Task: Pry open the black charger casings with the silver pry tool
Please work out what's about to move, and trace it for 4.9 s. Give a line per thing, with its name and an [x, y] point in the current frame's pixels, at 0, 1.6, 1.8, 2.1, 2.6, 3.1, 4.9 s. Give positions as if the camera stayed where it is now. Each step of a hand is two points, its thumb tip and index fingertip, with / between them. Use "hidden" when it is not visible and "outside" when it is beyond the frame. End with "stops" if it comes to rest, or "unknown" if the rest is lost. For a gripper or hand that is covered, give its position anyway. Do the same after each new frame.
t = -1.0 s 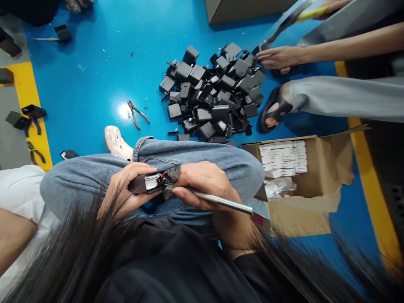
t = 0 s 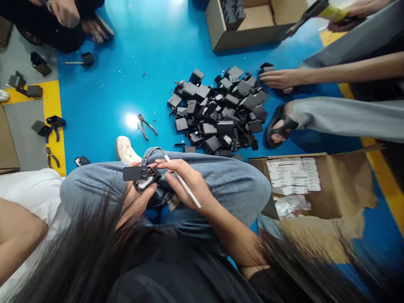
silver pry tool: [182, 181] hidden [198, 209] [191, 201] [182, 188] [189, 189] hidden
black charger casing: hidden [142, 184] [144, 186] [145, 188] [148, 190] stops

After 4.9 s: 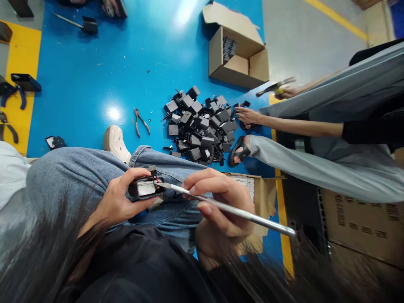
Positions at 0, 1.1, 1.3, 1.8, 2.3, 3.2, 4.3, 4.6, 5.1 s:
silver pry tool: hidden [213, 220] [214, 222] [213, 226] [223, 188] hidden hidden hidden hidden
black charger casing: [146, 188] [149, 193] [149, 193] [148, 191] [119, 164] outside outside outside [35, 99]
left hand: [155, 197]/[149, 175] [155, 201]/[156, 181] [156, 202]/[156, 180] [157, 199]/[154, 177] [133, 172]/[113, 151] outside outside [7, 100]/outside [64, 110]/[4, 75]

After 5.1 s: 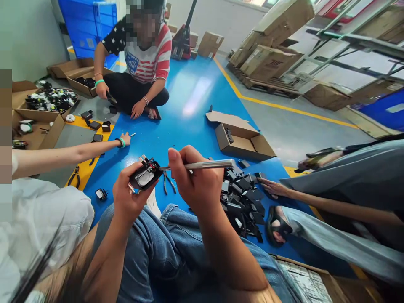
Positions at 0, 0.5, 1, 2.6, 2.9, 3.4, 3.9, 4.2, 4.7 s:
silver pry tool: [197, 166] [203, 168] [197, 173] [199, 170] [236, 170] [231, 215] [235, 217] [233, 218] [240, 236]
black charger casing: [146, 175] [149, 177] [145, 175] [147, 172] [143, 171] [124, 162] [109, 141] stops
left hand: [156, 181]/[139, 165] [157, 182]/[145, 167] [155, 181]/[140, 166] [154, 179]/[145, 164] [152, 177]/[136, 162] [129, 168]/[124, 160] [119, 140]/[113, 137] [144, 139]/[143, 133] [196, 184]/[200, 178]
right hand: [169, 150]/[177, 172] [178, 152]/[185, 176] [176, 155]/[177, 179] [186, 153]/[186, 176] [221, 152]/[203, 169] [216, 208]/[219, 218] [225, 207]/[221, 214] [223, 209]/[219, 217] [230, 223]/[221, 226]

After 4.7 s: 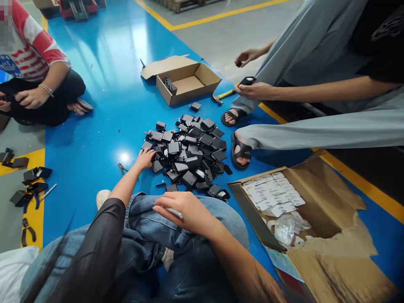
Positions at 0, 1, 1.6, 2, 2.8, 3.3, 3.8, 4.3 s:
silver pry tool: [172, 211] [172, 194] [163, 204] [160, 207] [185, 231] [198, 248] outside outside
black charger casing: [147, 147] [135, 172] [144, 203] [141, 209] [127, 232] [134, 239] [144, 250] [147, 256]
left hand: [155, 162]/[156, 153] [139, 181]/[139, 162] [132, 215]/[126, 187] [123, 226]/[118, 202] [136, 241]/[123, 218] [147, 260]/[127, 221] [155, 280]/[143, 233] [158, 290]/[150, 237]
right hand: [156, 207]/[157, 209] [160, 190]/[156, 189] [145, 219]/[145, 191] [141, 226]/[141, 198] [170, 222]/[154, 203] [185, 238]/[173, 231] [154, 302]/[153, 300] [154, 293]/[156, 290]

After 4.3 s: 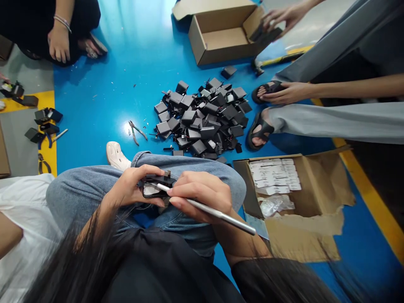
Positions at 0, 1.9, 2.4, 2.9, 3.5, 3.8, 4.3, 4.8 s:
silver pry tool: [203, 208] [201, 186] [218, 163] [186, 177] [173, 179] [180, 183] [194, 197] [181, 200]
black charger casing: [157, 187] [169, 204] [158, 175] [148, 165] [150, 167] [150, 167] [150, 164] [153, 168]
left hand: [164, 208]/[161, 175] [178, 221]/[173, 197] [168, 188]/[162, 163] [155, 170]/[146, 143] [154, 168]/[151, 152] [159, 172]/[147, 152] [160, 174]/[147, 152] [160, 174]/[152, 153]
right hand: [170, 199]/[170, 199] [174, 185]/[189, 197] [204, 153]/[183, 147] [169, 169]/[165, 170] [161, 173]/[156, 177] [170, 175]/[158, 171] [167, 187]/[158, 179] [159, 187]/[158, 188]

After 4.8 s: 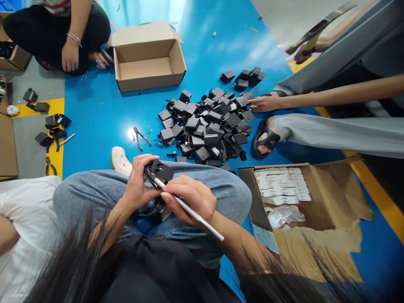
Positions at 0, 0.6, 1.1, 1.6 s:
silver pry tool: [186, 207] [177, 213] [173, 208] [179, 204]
left hand: [164, 180]/[157, 159] [163, 179]/[160, 162] [162, 180]/[163, 163] [164, 182]/[168, 164]
right hand: [164, 193]/[163, 193] [158, 196]/[159, 197] [155, 192]/[160, 199] [159, 187]/[165, 197]

